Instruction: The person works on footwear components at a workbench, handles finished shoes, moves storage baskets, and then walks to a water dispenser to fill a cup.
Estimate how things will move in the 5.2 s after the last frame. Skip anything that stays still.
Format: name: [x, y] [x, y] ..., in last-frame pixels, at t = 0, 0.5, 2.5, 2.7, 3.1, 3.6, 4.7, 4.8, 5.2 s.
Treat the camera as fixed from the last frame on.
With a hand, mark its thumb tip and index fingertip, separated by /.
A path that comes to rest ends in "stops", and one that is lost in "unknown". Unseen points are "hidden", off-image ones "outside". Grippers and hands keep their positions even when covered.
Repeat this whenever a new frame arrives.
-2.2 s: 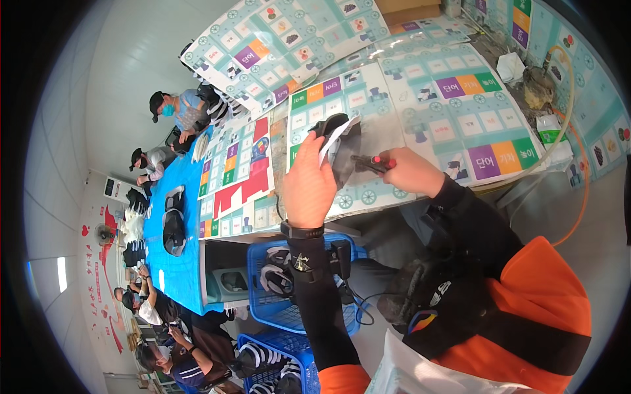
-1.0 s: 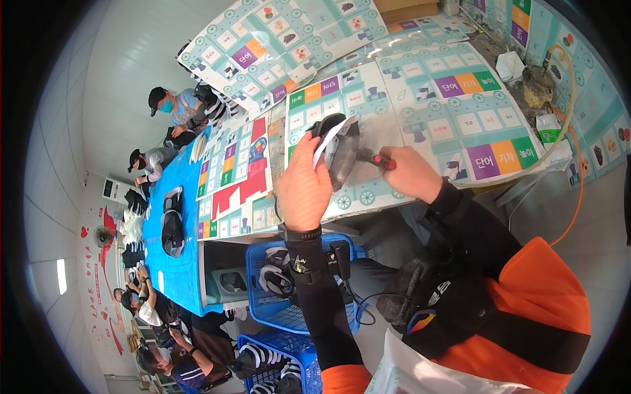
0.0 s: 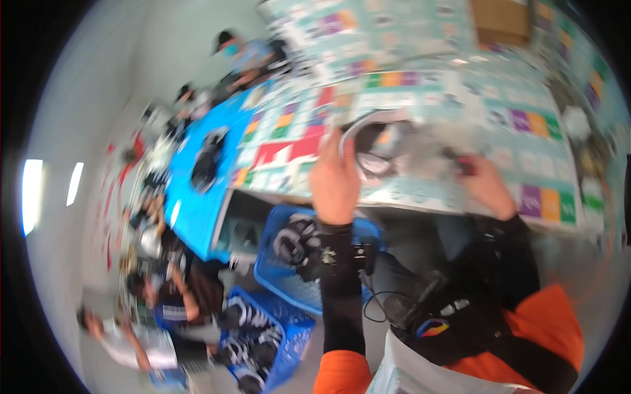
black and gray shoe upper: [378, 144] [299, 235] hidden hidden hidden [180, 180] stops
black and gray shoe upper: hidden hidden hidden hidden [331, 247] [347, 265] [373, 288] [374, 289] [383, 289]
black and red spray gun: [459, 162] [525, 144] stops
left hand: [346, 144]/[339, 134] [284, 275]/[287, 265] [324, 230]/[324, 233] [307, 234]/[311, 238] [345, 239]/[341, 244] [342, 279]/[343, 279] [355, 285]/[343, 275] [355, 286]/[345, 276] [351, 275]/[351, 273]
right hand: [462, 174]/[460, 163] [479, 154]/[476, 136] [360, 216]/[367, 199] [354, 216]/[364, 200] [357, 213]/[364, 199] [367, 212]/[357, 196] [377, 261]/[368, 254] [375, 267]/[371, 256] [382, 253]/[383, 251]

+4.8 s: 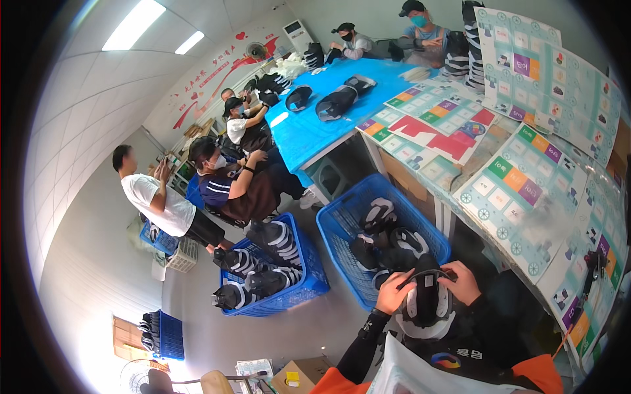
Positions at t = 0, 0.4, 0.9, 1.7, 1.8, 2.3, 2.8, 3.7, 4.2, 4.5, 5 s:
black and gray shoe upper: [426, 297] [430, 303] [423, 306] [526, 189] [546, 188] [561, 201] stops
black and red spray gun: [594, 266] [594, 266] [594, 266] [594, 266] [597, 265] [560, 240] [559, 236] [543, 239] [561, 233] [565, 237] [545, 246]
left hand: [413, 285]/[412, 270] [417, 274]/[417, 272] [418, 271]/[425, 273] [514, 169]/[511, 159] [544, 169]/[537, 163] [567, 188]/[558, 184] [559, 191]/[551, 185] [561, 197]/[541, 188] [565, 198]/[544, 188] stops
right hand: [441, 281]/[444, 269] [450, 273]/[451, 273] [450, 270]/[447, 265] [581, 263]/[590, 253] [588, 278]/[597, 275] [554, 255]/[553, 247] [555, 251]/[551, 247] [539, 255]/[538, 250] [557, 250]/[555, 244] [561, 248]/[561, 246] [540, 257]/[541, 254]

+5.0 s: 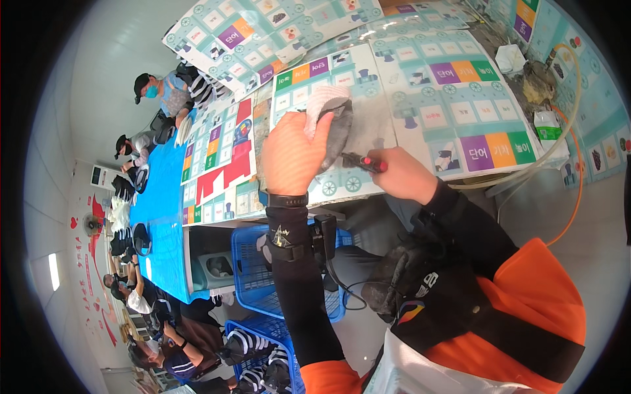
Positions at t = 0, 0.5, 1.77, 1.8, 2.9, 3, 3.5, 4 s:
black and gray shoe upper: [330, 125] [294, 210] hidden hidden [148, 215] stops
black and gray shoe upper: hidden hidden [296, 253] [293, 257] [274, 258] [291, 261] [340, 276] [354, 278]
black and red spray gun: [366, 163] [450, 87] hidden hidden [448, 96] stops
left hand: [329, 116]/[307, 131] [234, 254]/[243, 249] [307, 245]/[305, 245] [305, 244]/[304, 244] [295, 282]/[287, 268] [318, 286]/[308, 272] [323, 292]/[313, 286] [328, 289]/[327, 289]
right hand: [375, 172]/[375, 167] [455, 90]/[458, 69] [349, 207]/[342, 190] [348, 208]/[344, 191] [333, 270]/[301, 242] [337, 273]/[307, 248] [351, 265]/[340, 251] [344, 255]/[345, 253]

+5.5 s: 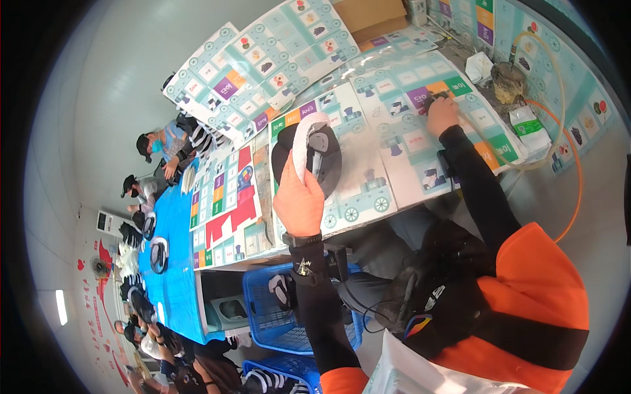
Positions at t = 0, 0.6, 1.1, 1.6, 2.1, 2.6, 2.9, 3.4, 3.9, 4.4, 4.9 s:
black and gray shoe upper: [308, 156] [312, 153] [312, 157] [310, 164] [309, 165] [309, 165] [310, 167] [294, 181] [259, 309] [175, 245] [175, 245]
black and red spray gun: [437, 101] [363, 164] [359, 159] [352, 170] [357, 180] [362, 163] [364, 162] [361, 175] [418, 121] stops
left hand: [305, 174]/[293, 151] [311, 160]/[304, 149] [314, 169]/[305, 160] [309, 186]/[301, 170] [308, 188]/[299, 176] [308, 186]/[298, 178] [309, 187]/[299, 177] [282, 203]/[276, 201] [272, 342]/[269, 334] [238, 294]/[234, 294] [344, 285]/[334, 277]
right hand: [435, 116]/[440, 110] [374, 175]/[371, 173] [370, 170]/[370, 169] [365, 178]/[363, 177] [371, 193]/[367, 189] [375, 172]/[371, 171] [378, 172]/[374, 168] [374, 184]/[369, 177] [386, 166]/[373, 153] [325, 228]/[306, 219] [329, 237]/[309, 217]

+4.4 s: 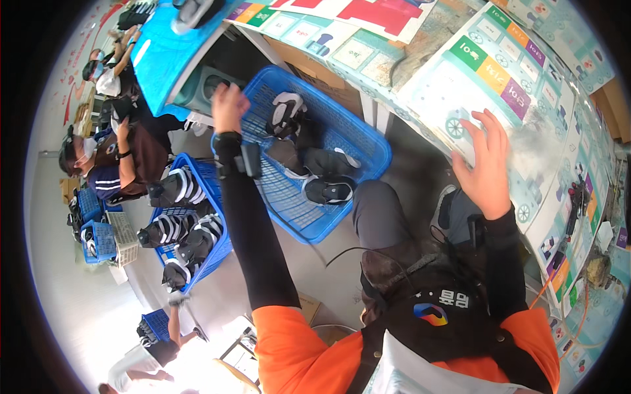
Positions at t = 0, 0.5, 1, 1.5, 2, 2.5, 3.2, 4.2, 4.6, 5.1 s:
black and gray shoe upper: [330, 162] [330, 162] [321, 161] [286, 126] [409, 246] [418, 262] [419, 250] [462, 193] [574, 136] [558, 135]
black and red spray gun: [578, 200] [578, 200] [578, 200] [578, 200] [578, 200] [578, 200] [578, 200] [578, 200] [572, 186] [576, 192]
left hand: [235, 88]/[229, 84] [335, 167]/[333, 151] [329, 170]/[332, 167] [277, 181]/[290, 170] [357, 291]/[359, 278] [384, 266]/[377, 254] [377, 245]/[374, 245] [367, 211]/[353, 179] [590, 117]/[595, 94] [580, 131]/[570, 112]
right hand: [462, 153]/[465, 124] [456, 167]/[463, 123] [452, 166]/[460, 128] [462, 175]/[472, 144] [417, 212]/[411, 196] [421, 259]/[423, 238] [418, 236]/[419, 234] [519, 182]/[525, 169] [564, 194]/[576, 191] [562, 199]/[563, 192]

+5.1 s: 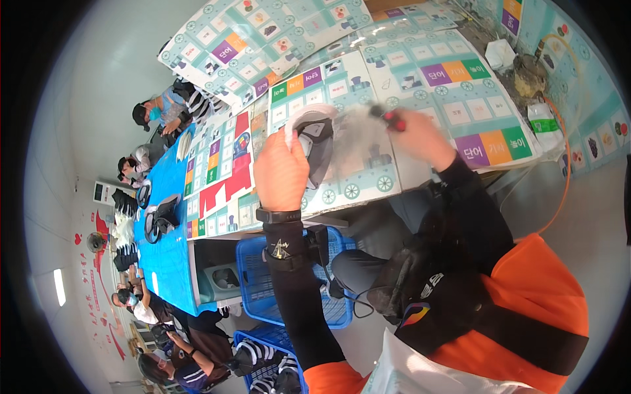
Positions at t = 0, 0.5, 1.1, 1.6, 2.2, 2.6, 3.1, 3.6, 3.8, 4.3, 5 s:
black and gray shoe upper: [313, 143] [310, 148] [306, 154] [302, 162] [300, 160] [303, 158] [208, 240] [153, 271] [143, 274] stops
black and red spray gun: [388, 118] [349, 156] [343, 152] [341, 168] [344, 158] [355, 145] [403, 110] [419, 101] stops
left hand: [296, 136]/[290, 135] [294, 145]/[289, 135] [289, 154]/[283, 146] [287, 162]/[281, 160] [286, 160]/[280, 151] [289, 157]/[284, 148] [211, 240]/[218, 236] [184, 295]/[181, 284] [220, 271]/[221, 266] [346, 288]/[346, 291] [365, 291]/[355, 294]
right hand: [395, 134]/[396, 127] [362, 167]/[364, 167] [359, 158]/[361, 161] [359, 172]/[359, 172] [361, 164]/[358, 165] [371, 152]/[369, 153] [409, 119]/[411, 112] [354, 157]/[341, 145] [329, 191]/[315, 186] [330, 189]/[314, 186] [325, 197]/[314, 197]

